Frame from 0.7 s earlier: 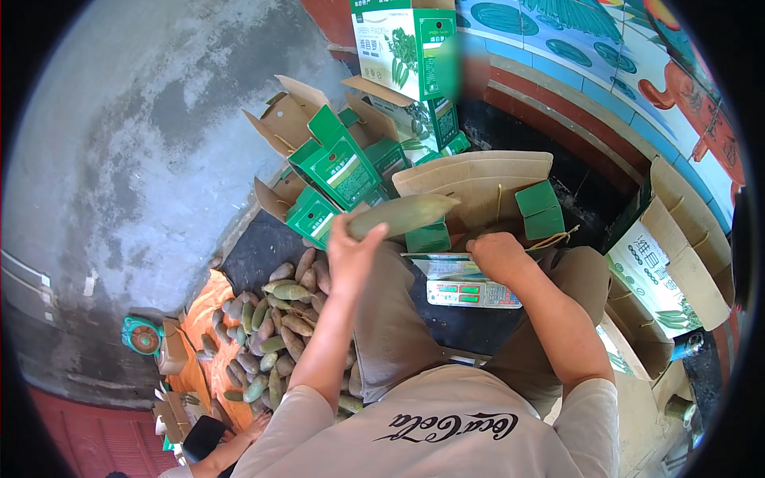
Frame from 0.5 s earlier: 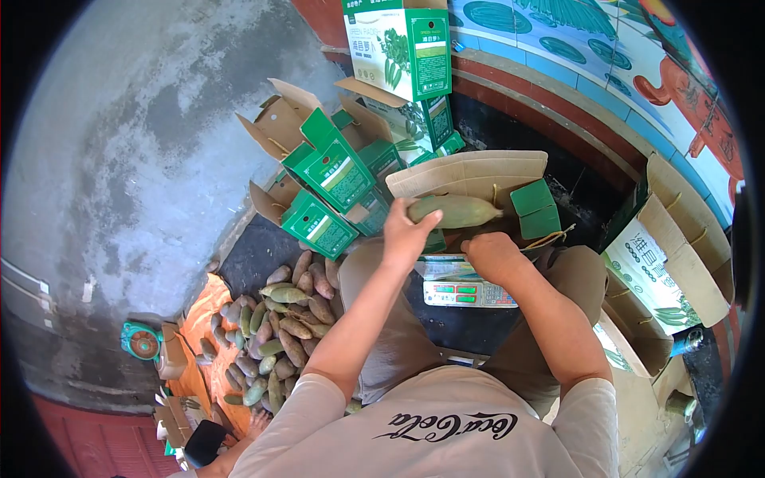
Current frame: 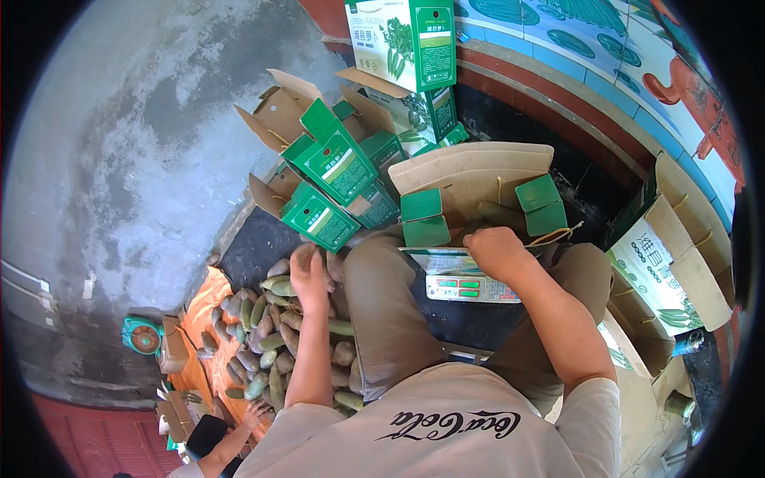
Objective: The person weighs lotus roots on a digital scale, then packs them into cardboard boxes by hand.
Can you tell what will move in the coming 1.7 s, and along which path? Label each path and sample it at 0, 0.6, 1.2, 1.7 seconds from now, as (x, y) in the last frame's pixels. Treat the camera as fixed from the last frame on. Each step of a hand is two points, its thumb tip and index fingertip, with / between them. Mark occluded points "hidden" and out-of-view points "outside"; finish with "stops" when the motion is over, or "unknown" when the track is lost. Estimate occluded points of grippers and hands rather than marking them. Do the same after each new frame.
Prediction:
left hand: (316, 255)/(309, 246) (354, 413)/(341, 404) (347, 413)/(336, 403) (326, 397)/(316, 386)

